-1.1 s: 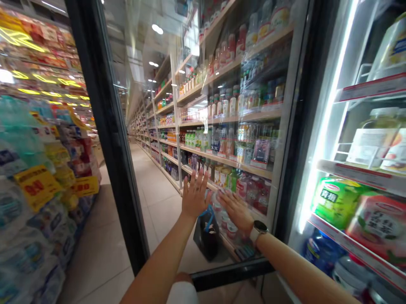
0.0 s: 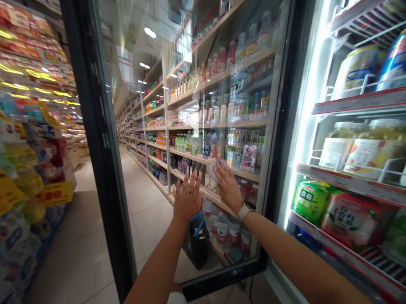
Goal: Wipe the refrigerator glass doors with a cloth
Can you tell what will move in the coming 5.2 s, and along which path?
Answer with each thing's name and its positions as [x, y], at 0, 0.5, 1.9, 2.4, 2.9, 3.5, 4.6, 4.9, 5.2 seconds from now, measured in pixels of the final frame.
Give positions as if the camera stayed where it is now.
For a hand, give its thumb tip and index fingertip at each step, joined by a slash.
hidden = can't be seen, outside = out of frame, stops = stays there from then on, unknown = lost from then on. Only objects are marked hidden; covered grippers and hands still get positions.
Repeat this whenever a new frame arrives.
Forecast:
white cloth: [219, 169] [222, 191] [210, 190] [211, 189] [221, 181] [228, 192] [217, 204] [214, 182] [207, 170]
right hand: [222, 184]/[213, 169] [224, 204]/[216, 191] [219, 201]/[206, 188] [216, 201]/[206, 188] [226, 193]/[213, 182] [233, 205]/[222, 192] [224, 214]/[209, 204] [219, 194]/[207, 183] [214, 183]/[204, 169]

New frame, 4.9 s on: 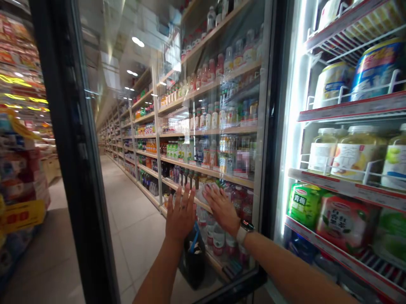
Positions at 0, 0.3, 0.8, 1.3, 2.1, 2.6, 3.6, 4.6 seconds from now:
white cloth: [208, 193] [201, 180] [208, 209] [211, 176] [204, 199] [205, 199] [189, 182] [166, 200]
left hand: [194, 205]/[194, 189] [195, 205]/[194, 190] [193, 205]/[194, 189] [193, 204]/[194, 189] [198, 208]/[194, 190] [195, 206]/[194, 190] [161, 207]/[154, 191] [162, 214]/[153, 195]
right hand: [215, 205]/[201, 194] [208, 194]/[198, 179] [213, 219]/[201, 209] [216, 192]/[205, 179] [212, 209]/[198, 200] [214, 211]/[200, 198] [193, 198]/[180, 183] [177, 211]/[161, 200]

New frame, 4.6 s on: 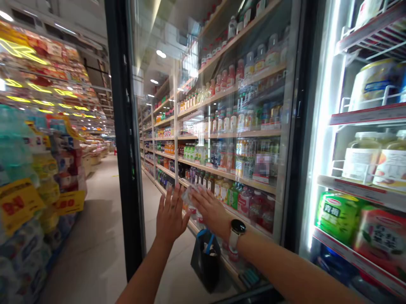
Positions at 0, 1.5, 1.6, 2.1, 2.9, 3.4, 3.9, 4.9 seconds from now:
white cloth: [192, 197] [227, 188] [236, 177] [243, 202] [252, 200] [249, 215] [250, 215] [244, 218]
black-framed glass refrigerator door: [213, 147] [205, 145] [205, 145] [204, 144] [212, 153] [208, 152] stops
left hand: [189, 209]/[183, 191] [191, 206]/[185, 189] [200, 206]/[194, 189] [229, 195]/[229, 179] [236, 213]/[239, 199] [236, 213]/[239, 199] stops
right hand: [201, 208]/[188, 197] [237, 202]/[222, 193] [244, 191]/[230, 179] [248, 214]/[237, 199] [252, 211]/[253, 195] [251, 227]/[247, 212] [251, 226]/[250, 212] [250, 229]/[241, 215]

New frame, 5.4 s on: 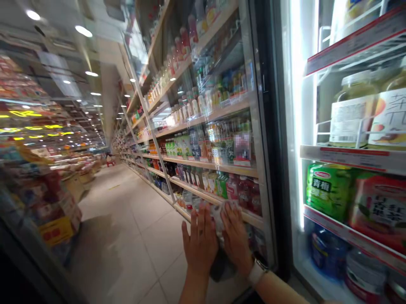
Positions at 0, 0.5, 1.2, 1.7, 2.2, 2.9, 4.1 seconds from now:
white cloth: [223, 215] [225, 209] [227, 229] [222, 201] [225, 229] [224, 223] [223, 227]
black-framed glass refrigerator door: [160, 154] [161, 153] [160, 153] [160, 151] [160, 153] [159, 153] [185, 157]
right hand: [227, 228]/[220, 213] [228, 223]/[218, 208] [233, 242]/[219, 233] [221, 219]/[218, 201] [231, 244]/[217, 234] [229, 237]/[220, 222] [224, 244]/[221, 225]

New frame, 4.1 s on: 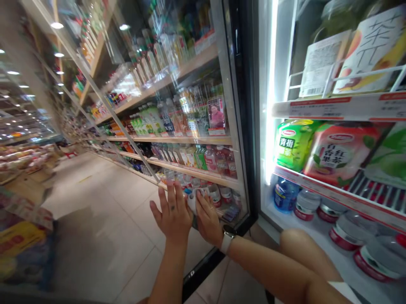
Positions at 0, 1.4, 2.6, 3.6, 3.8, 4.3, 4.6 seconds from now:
white cloth: [198, 198] [197, 172] [200, 198] [200, 198] [203, 203] [194, 169] [196, 194]
black-framed glass refrigerator door: [138, 131] [107, 127] [106, 127] [100, 125] stops
right hand: [201, 212]/[194, 198] [197, 190]/[192, 173] [206, 209]/[193, 201] [205, 209]/[192, 201] [208, 213]/[194, 209] [194, 185]/[189, 167] [202, 205]/[191, 196]

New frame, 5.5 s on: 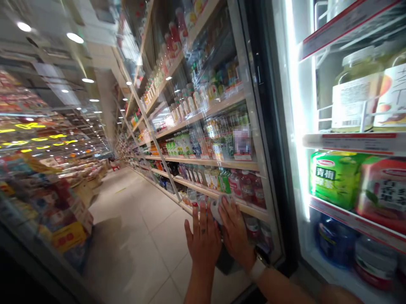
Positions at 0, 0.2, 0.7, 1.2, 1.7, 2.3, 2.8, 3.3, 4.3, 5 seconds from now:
white cloth: [222, 208] [227, 224] [230, 188] [229, 219] [231, 191] [236, 225] [248, 181] [253, 214] [255, 210] [227, 225]
right hand: [225, 223]/[219, 208] [235, 235]/[223, 226] [232, 206]/[227, 189] [237, 231]/[226, 220] [232, 209]/[230, 192] [240, 236]/[232, 226] [245, 196]/[248, 178] [252, 226]/[251, 212] [252, 223]/[253, 209] [233, 238]/[221, 229]

